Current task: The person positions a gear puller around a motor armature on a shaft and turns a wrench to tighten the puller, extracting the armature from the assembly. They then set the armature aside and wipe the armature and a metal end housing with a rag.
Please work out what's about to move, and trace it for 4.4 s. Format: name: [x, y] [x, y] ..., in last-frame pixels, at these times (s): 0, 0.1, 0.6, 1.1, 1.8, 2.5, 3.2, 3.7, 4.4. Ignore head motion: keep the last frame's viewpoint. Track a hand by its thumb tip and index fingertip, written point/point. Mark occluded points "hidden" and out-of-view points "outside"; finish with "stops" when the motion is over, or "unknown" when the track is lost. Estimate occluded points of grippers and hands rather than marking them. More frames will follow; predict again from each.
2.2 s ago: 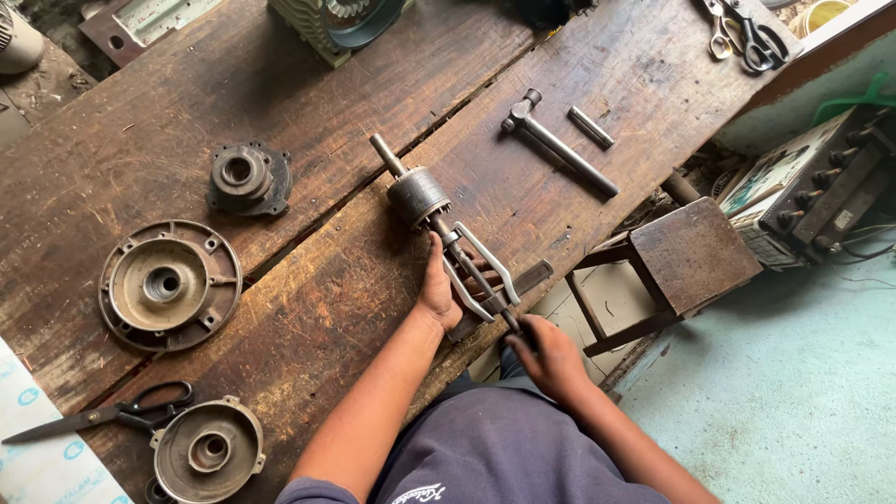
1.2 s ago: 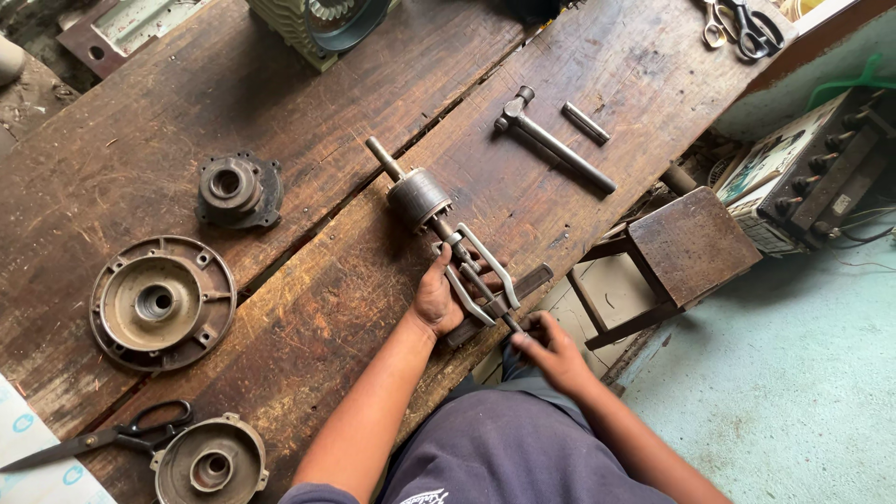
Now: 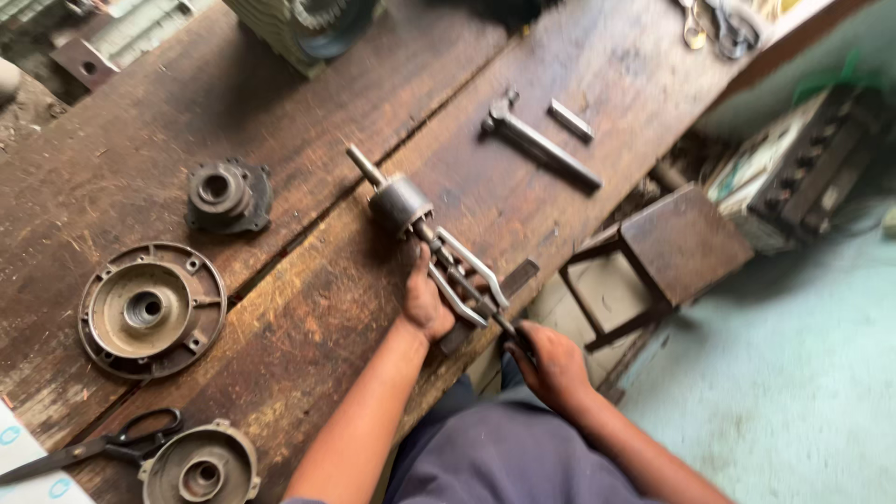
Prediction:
cylindrical motor armature on shaft: [400, 204] [399, 206] [392, 205] [394, 209] [401, 207] [401, 202] [403, 200] [405, 201] [431, 191]
left hand: [419, 245]/[463, 250] [417, 246]/[463, 250] [406, 246]/[449, 256] [406, 248]/[459, 247] [413, 246]/[467, 251] [411, 243]/[466, 248] [412, 242]/[460, 256] [411, 243]/[461, 257] [454, 255]/[489, 270]
right hand: [511, 338]/[518, 318] [518, 335]/[521, 318] [515, 327]/[511, 316] [517, 332]/[513, 328] [509, 352]/[523, 334] [512, 352]/[517, 336] [507, 352]/[516, 337] [508, 349]/[519, 337] [517, 350]/[507, 354]

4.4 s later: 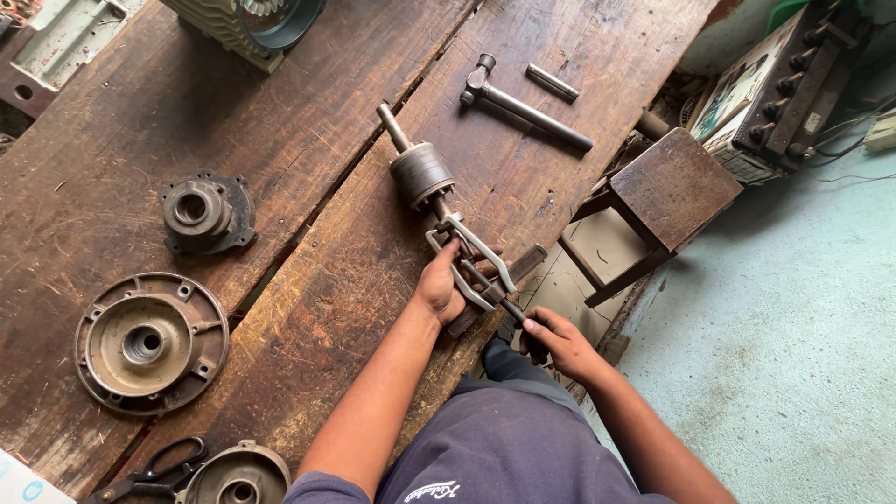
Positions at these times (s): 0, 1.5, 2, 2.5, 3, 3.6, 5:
cylindrical motor armature on shaft: [421, 175] [381, 232] [376, 234] [378, 237] [376, 235] stops
left hand: [454, 237]/[491, 247] [450, 238]/[470, 228] [436, 243]/[457, 238] [440, 250]/[464, 238] [437, 249]/[463, 239] [437, 250]/[462, 240] [442, 247]/[469, 236]
right hand: [530, 321]/[521, 326] [548, 272]/[547, 290] [552, 274]/[550, 282] [551, 284]/[542, 273] [551, 284]/[546, 267] [553, 284]/[542, 273] [555, 280]/[544, 277]

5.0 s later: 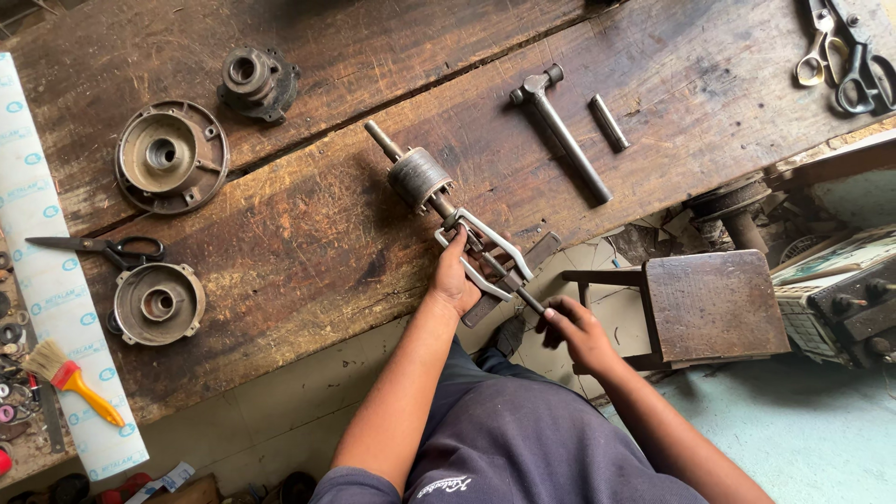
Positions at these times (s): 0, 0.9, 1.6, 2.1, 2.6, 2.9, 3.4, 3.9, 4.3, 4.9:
two-jaw steel gear puller: [487, 258] [492, 257] [503, 259] [504, 263] stops
cylindrical motor armature on shaft: [419, 179] [426, 177] [438, 183] [444, 183] [446, 185] [452, 182] stops
left hand: [462, 226]/[492, 230] [476, 228]/[502, 232] [482, 245]/[499, 245] [486, 240]/[503, 252] [487, 242]/[504, 256] [490, 240]/[513, 252] [490, 241]/[514, 253] [490, 240]/[504, 256] [491, 241]/[514, 251] [484, 233]/[522, 241]
right hand: [544, 315]/[540, 308] [550, 317]/[543, 320] [556, 327]/[550, 329] [547, 340]/[550, 329] [549, 343]/[562, 329] [550, 342]/[569, 329] [544, 348]/[559, 335] [540, 347]/[553, 329] [547, 343]/[544, 331] [543, 352]/[547, 339]

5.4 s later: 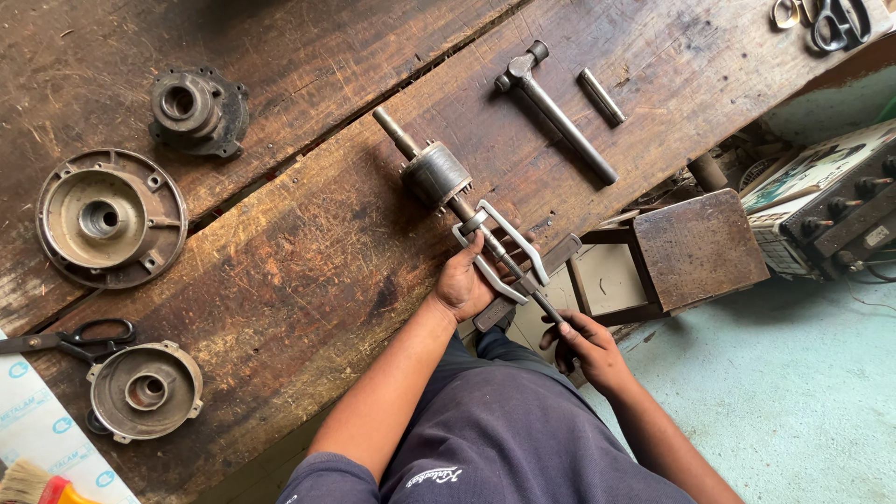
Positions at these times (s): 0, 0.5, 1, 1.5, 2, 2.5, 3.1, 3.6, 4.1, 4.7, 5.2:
two-jaw steel gear puller: [504, 256] [505, 258] [506, 258] [506, 260] [508, 260] [507, 257] [504, 256] [468, 227] [473, 229] [421, 214] [417, 223]
cylindrical motor armature on shaft: [435, 176] [438, 174] [440, 172] [441, 171] [441, 172] [442, 173] [418, 183] [371, 175] [375, 173] [339, 130] [350, 139]
left hand: [476, 227]/[518, 226] [475, 232]/[517, 226] [477, 232]/[517, 223] [477, 233]/[516, 224] [480, 232]/[521, 223] [481, 232]/[520, 222] [470, 231]/[506, 213] [494, 253]/[496, 244] [503, 257]/[504, 247] [423, 241]/[402, 229] [416, 237]/[398, 232]
right hand: [560, 326]/[547, 318] [563, 332]/[554, 326] [560, 335]/[562, 324] [557, 336]/[553, 331] [561, 337]/[566, 326] [528, 335]/[558, 309] [538, 304]/[553, 301] [512, 256]/[527, 255] [517, 264]/[525, 261] [457, 257]/[465, 242] [439, 273]/[451, 245]

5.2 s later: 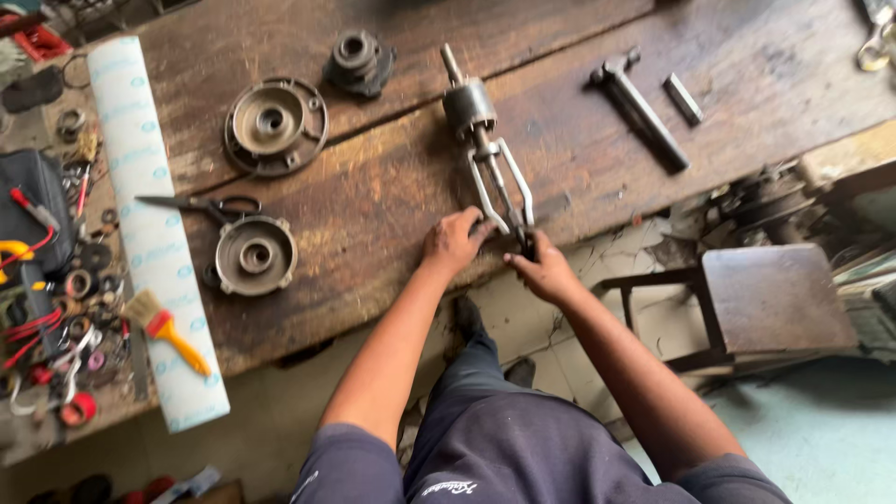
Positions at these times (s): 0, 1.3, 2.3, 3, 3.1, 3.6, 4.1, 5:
two-jaw steel gear puller: [503, 192] [507, 206] [507, 206] [507, 206] [507, 206] [507, 206] [521, 221] [518, 227]
cylindrical motor armature on shaft: [468, 108] hidden [491, 136] stops
silver offset ring wrench: hidden hidden [506, 369] [521, 340] [529, 351] [601, 357] [585, 331] [573, 327]
left hand: [493, 222]/[477, 218] [441, 360]/[438, 351] [457, 347]/[482, 346] [446, 313]/[475, 326] [459, 320]/[481, 332] [519, 299]/[526, 259] [532, 303]/[572, 234] [526, 288]/[573, 242]
right hand: [507, 258]/[522, 240] [422, 284]/[430, 268] [563, 403]/[563, 386] [596, 377]/[588, 356] [605, 398]/[596, 369] [658, 386]/[647, 375] [605, 351]/[618, 355] [596, 342]/[610, 343]

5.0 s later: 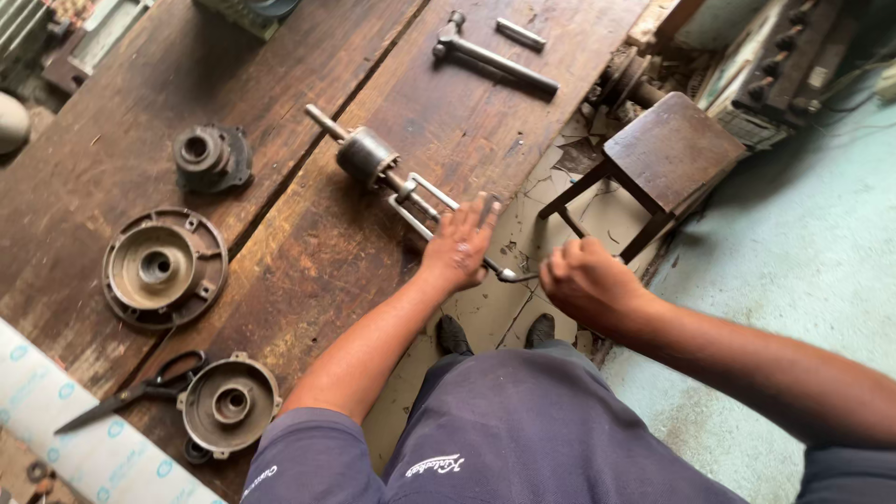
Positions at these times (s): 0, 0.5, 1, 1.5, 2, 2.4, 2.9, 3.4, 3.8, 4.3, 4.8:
silver offset ring wrench: [539, 276] [547, 275] [540, 263] [510, 270] [478, 338] [507, 334] [578, 243] [541, 292] [518, 324] [566, 207] [504, 333]
left hand: [479, 266]/[493, 203] [485, 249]/[495, 208] [467, 265]/[488, 221] [464, 269]/[481, 219] [472, 245]/[491, 200] [482, 237]/[499, 194] [483, 245]/[504, 197] [483, 242]/[490, 195] [484, 232]/[495, 189] [484, 241]/[496, 190] [482, 234]/[494, 188]
right hand: [565, 276]/[576, 269] [573, 276]/[588, 277] [560, 255]/[565, 218] [485, 234]/[502, 231] [426, 389]/[429, 389] [481, 408]/[488, 406] [643, 199]/[632, 201] [483, 256]/[473, 264] [488, 408]/[509, 423] [600, 124]/[611, 135] [482, 410]/[473, 418]

